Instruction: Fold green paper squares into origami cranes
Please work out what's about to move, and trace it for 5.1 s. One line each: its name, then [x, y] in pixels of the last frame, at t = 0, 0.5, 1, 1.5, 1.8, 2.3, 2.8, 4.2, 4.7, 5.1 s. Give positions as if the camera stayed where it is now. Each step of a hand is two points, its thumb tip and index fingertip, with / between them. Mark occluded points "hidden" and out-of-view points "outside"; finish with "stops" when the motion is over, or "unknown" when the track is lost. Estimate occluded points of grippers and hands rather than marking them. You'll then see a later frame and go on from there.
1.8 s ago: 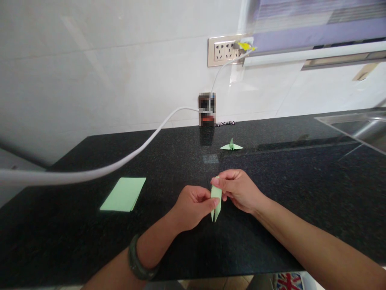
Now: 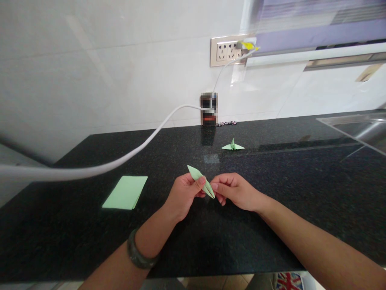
partly folded green origami paper: [201, 181] [203, 181] [201, 178] [202, 180] [203, 182] [188, 171] [200, 179] [204, 182] [215, 194] [215, 195]
left hand: [207, 179]/[208, 184] [212, 185]/[211, 184] [208, 181]/[209, 182] [210, 184]/[210, 185] [210, 185]/[210, 186] [196, 172]/[196, 174] [210, 184]/[208, 190] [210, 183]/[212, 188] [219, 196]/[215, 206] [219, 196]/[214, 206]
right hand: [212, 185]/[212, 194] [213, 183]/[214, 190] [213, 186]/[215, 189] [211, 186]/[212, 192] [210, 188]/[213, 196] [213, 187]/[216, 191] [205, 192]/[209, 200] [212, 187]/[210, 183] [212, 193]/[216, 195] [227, 161]/[222, 165]

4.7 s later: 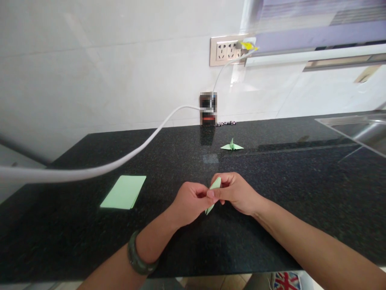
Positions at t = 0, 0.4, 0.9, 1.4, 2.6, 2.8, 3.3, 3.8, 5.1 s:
partly folded green origami paper: [213, 194] [214, 195] [210, 182] [210, 179] [208, 180] [208, 180] [207, 178] [208, 178] [208, 181]
left hand: [217, 196]/[214, 207] [218, 196]/[213, 207] [212, 188]/[214, 190] [210, 187]/[212, 188] [213, 185]/[217, 186] [211, 184]/[216, 184] [212, 187]/[214, 183] [214, 188]/[215, 186] [210, 183]/[217, 184]
right hand: [210, 194]/[215, 195] [226, 162]/[221, 165] [214, 179]/[218, 174] [213, 180]/[217, 177] [217, 187]/[206, 185] [218, 188]/[206, 185] [219, 190]/[203, 185] [213, 180]/[214, 184] [216, 181]/[212, 183]

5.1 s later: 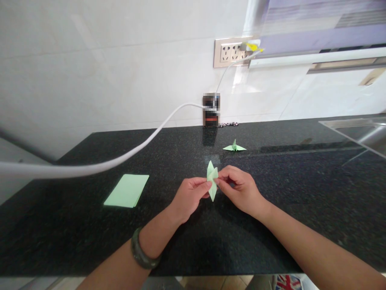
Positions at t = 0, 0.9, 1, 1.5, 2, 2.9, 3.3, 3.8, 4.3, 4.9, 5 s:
partly folded green origami paper: [212, 180] [207, 177] [207, 177] [209, 178] [209, 180] [211, 178] [212, 177] [212, 178] [212, 179] [224, 175] [221, 172]
left hand: [213, 182]/[220, 185] [209, 179]/[212, 180] [209, 179]/[213, 179] [209, 180]/[215, 179] [209, 180]/[215, 181] [215, 185]/[213, 170] [216, 184]/[211, 170] [215, 185]/[212, 172] [216, 186]/[210, 169] [216, 185]/[217, 193] [213, 182]/[213, 193]
right hand: [219, 181]/[215, 183] [218, 194]/[206, 191] [220, 188]/[211, 188] [214, 184]/[213, 185] [214, 186]/[213, 186] [217, 179]/[215, 185] [216, 179]/[215, 186] [216, 180]/[217, 187] [217, 178]/[216, 185] [219, 177]/[218, 181] [222, 182]/[216, 173]

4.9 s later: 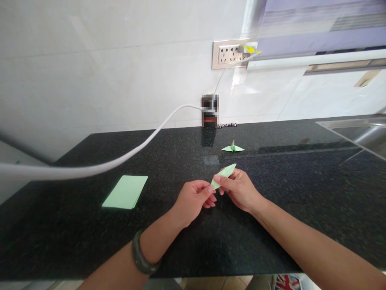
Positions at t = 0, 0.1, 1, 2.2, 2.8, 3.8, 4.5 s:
partly folded green origami paper: [223, 176] [219, 172] [210, 181] [212, 190] [211, 188] [210, 186] [207, 184]
left hand: [214, 186]/[215, 194] [211, 183]/[211, 193] [211, 183]/[211, 182] [209, 181]/[213, 186] [211, 184]/[214, 185] [207, 182]/[209, 185] [206, 182]/[204, 187]
right hand: [217, 178]/[217, 181] [220, 182]/[214, 173] [211, 186]/[212, 188] [216, 186]/[214, 188] [213, 183]/[211, 183] [209, 188]/[211, 192] [208, 190]/[216, 199]

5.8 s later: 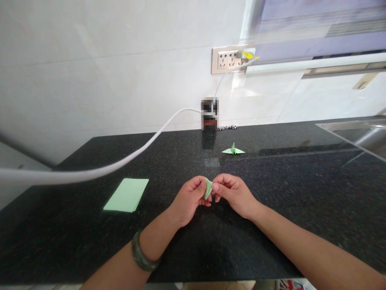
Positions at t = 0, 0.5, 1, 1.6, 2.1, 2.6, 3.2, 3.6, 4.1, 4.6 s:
left hand: [207, 182]/[210, 191] [208, 184]/[208, 182] [208, 187]/[211, 187] [207, 188]/[212, 187] [206, 187]/[205, 181] [208, 186]/[210, 187] [210, 186]/[211, 190] [210, 186]/[211, 189] [206, 183]/[206, 186] [204, 179]/[201, 175]
right hand: [214, 187]/[213, 190] [213, 187]/[215, 189] [216, 188]/[214, 190] [215, 186]/[210, 181] [214, 186]/[213, 185] [212, 188]/[211, 186] [212, 184]/[212, 189] [210, 191]/[213, 197] [207, 193]/[213, 204] [212, 185]/[212, 195]

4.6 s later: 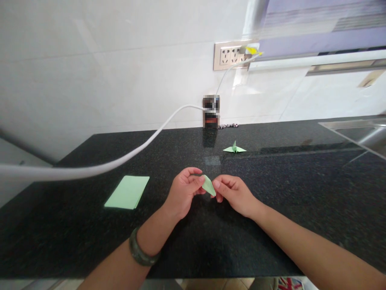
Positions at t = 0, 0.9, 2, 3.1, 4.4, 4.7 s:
partly folded green origami paper: [209, 186] [209, 194] [212, 187] [212, 189] [210, 181] [210, 180]
left hand: [205, 177]/[202, 173] [209, 182]/[205, 182] [211, 184]/[210, 186] [210, 185]/[201, 177] [212, 186]/[210, 188] [211, 186]/[210, 187]
right hand: [214, 184]/[213, 193] [213, 193]/[213, 187] [215, 184]/[212, 186] [213, 183]/[216, 176] [216, 183]/[212, 176] [216, 183]/[213, 179]

